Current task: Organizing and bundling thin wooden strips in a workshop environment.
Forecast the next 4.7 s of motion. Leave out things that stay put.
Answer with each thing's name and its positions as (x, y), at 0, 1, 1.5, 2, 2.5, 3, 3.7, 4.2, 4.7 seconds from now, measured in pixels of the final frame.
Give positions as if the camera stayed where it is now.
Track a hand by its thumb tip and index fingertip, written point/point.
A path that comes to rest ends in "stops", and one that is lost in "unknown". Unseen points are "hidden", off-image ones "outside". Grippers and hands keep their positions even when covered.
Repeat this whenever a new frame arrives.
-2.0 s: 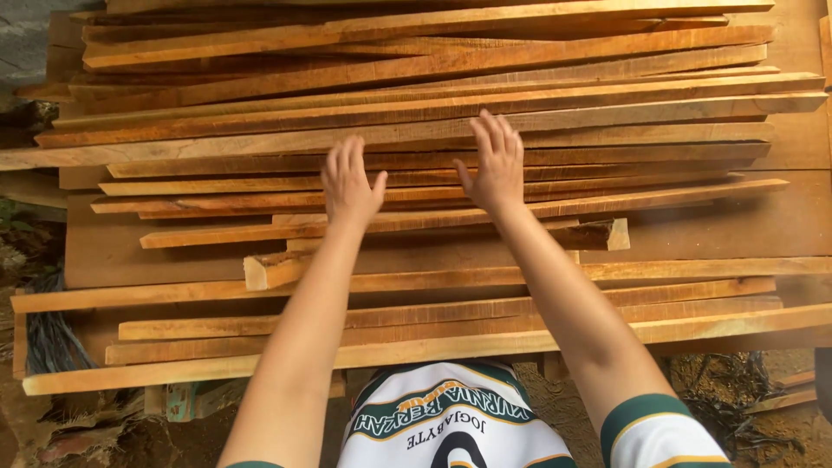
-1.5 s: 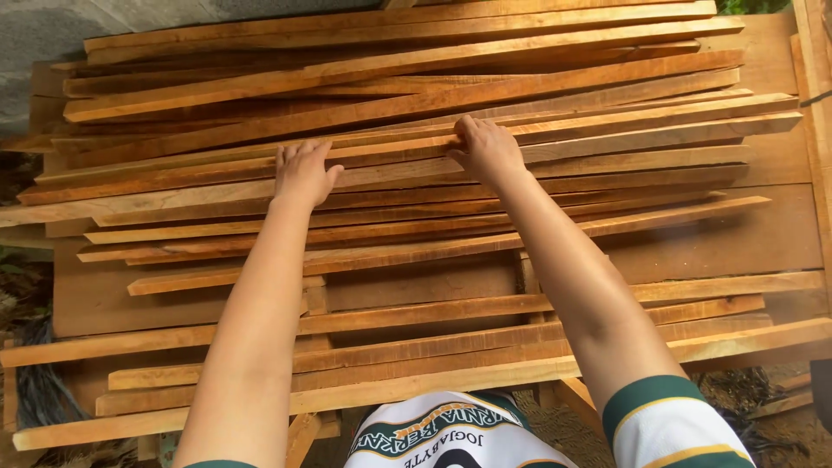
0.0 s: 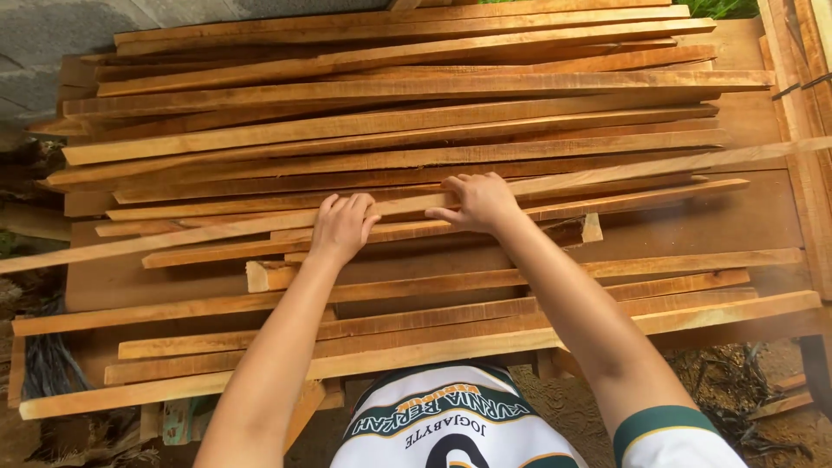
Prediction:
long pale wooden strip: (413, 204) (416, 334) stops
left hand: (377, 216)/(368, 205) (408, 351)/(400, 328) (407, 364)/(399, 333) (417, 374)/(396, 325) (412, 364)/(393, 327) (406, 364)/(393, 332) (410, 367)/(395, 331) stops
right hand: (431, 212)/(448, 189) (438, 345)/(449, 324) (441, 347)/(446, 330) (437, 350)/(443, 329) (433, 347)/(444, 328) (438, 355)/(448, 333) (424, 369)/(428, 335) (420, 349)/(429, 315) (410, 347)/(441, 321)

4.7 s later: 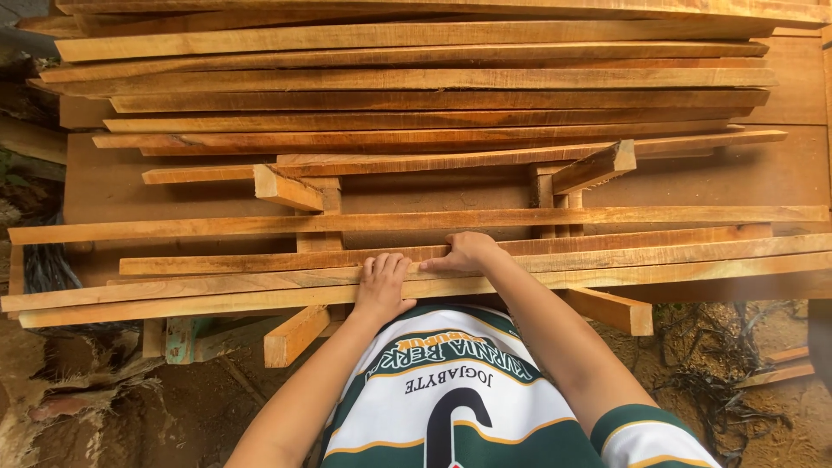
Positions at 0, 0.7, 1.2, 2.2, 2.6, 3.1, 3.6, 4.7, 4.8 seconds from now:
long orange wooden strip: (421, 220) (421, 220) (421, 220) (421, 230) (422, 248) stops
left hand: (411, 302)/(408, 261) (408, 298)/(407, 259) (409, 300)/(406, 262) (416, 240)/(391, 231) (429, 273)/(405, 244) (417, 303)/(409, 242) stops
right hand: (419, 270)/(450, 252) (414, 254)/(450, 250) (431, 249)/(447, 247) (432, 236)/(458, 224) (440, 254)/(447, 237) (433, 247)/(454, 251) (421, 259)/(460, 255) (426, 263)/(455, 249) (426, 256)/(457, 251)

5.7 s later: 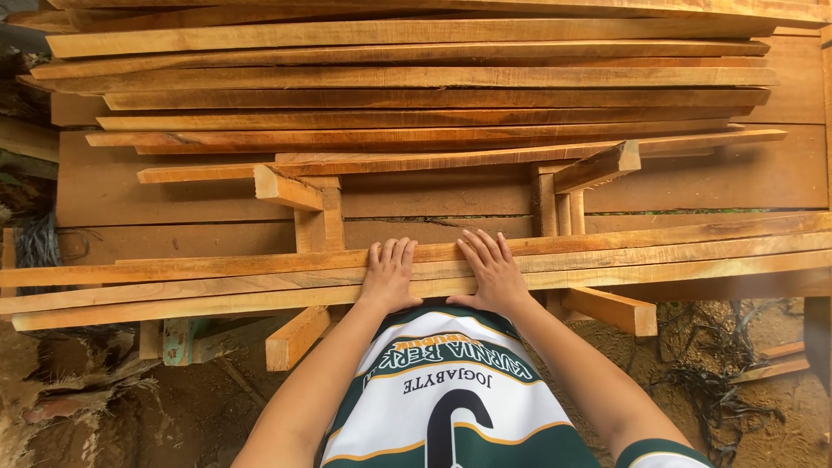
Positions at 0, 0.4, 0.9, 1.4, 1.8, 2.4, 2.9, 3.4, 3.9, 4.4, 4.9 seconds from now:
long orange wooden strip: (424, 252) (426, 251) (431, 249) (430, 249) (429, 251) (433, 244) (451, 246) stops
slightly bent golden wooden strip: hidden hidden hidden hidden hidden hidden outside outside outside (455, 67) (446, 243)
left hand: (417, 302)/(413, 243) (416, 302)/(412, 241) (411, 298)/(411, 239) (409, 297)/(411, 239) (413, 299)/(410, 239) (433, 266)/(407, 241) (442, 236)/(424, 229) outside outside (416, 87)/(395, 53) (426, 259)/(412, 235)
right hand: (448, 302)/(458, 241) (465, 303)/(467, 240) (478, 296)/(468, 233) (476, 296)/(467, 235) (472, 299)/(465, 235) (452, 241)/(470, 243) (442, 205)/(460, 215) outside outside (498, 84)/(513, 45) (491, 254)/(495, 227)

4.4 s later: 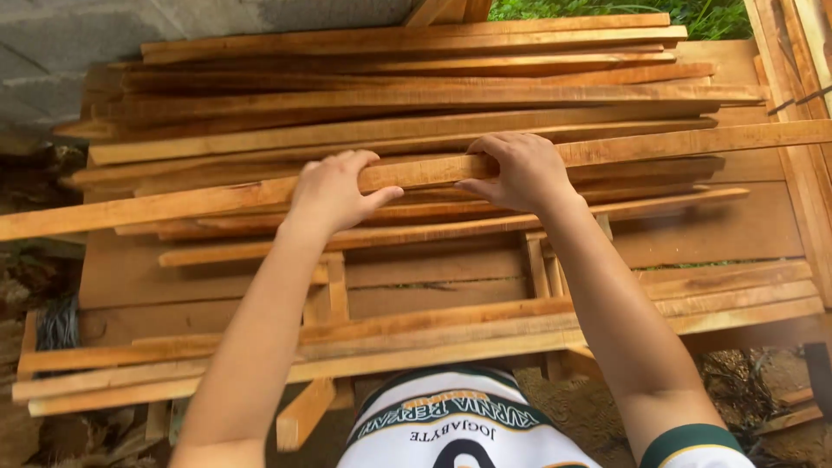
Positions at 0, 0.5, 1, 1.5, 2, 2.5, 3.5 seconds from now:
slightly bent golden wooden strip: (426, 172) (431, 322) (426, 337) (426, 353) stops
left hand: (392, 193)/(373, 163) (411, 340)/(397, 315) (407, 352)/(394, 337) (401, 372)/(400, 350) (398, 372)/(399, 350) (397, 376)/(393, 354) (406, 373)/(405, 349)
right hand: (465, 186)/(475, 153) (473, 332)/(475, 306) (457, 350)/(460, 331) (468, 363)/(463, 342) (467, 365)/(465, 344) (467, 366)/(469, 341) (452, 366)/(461, 345)

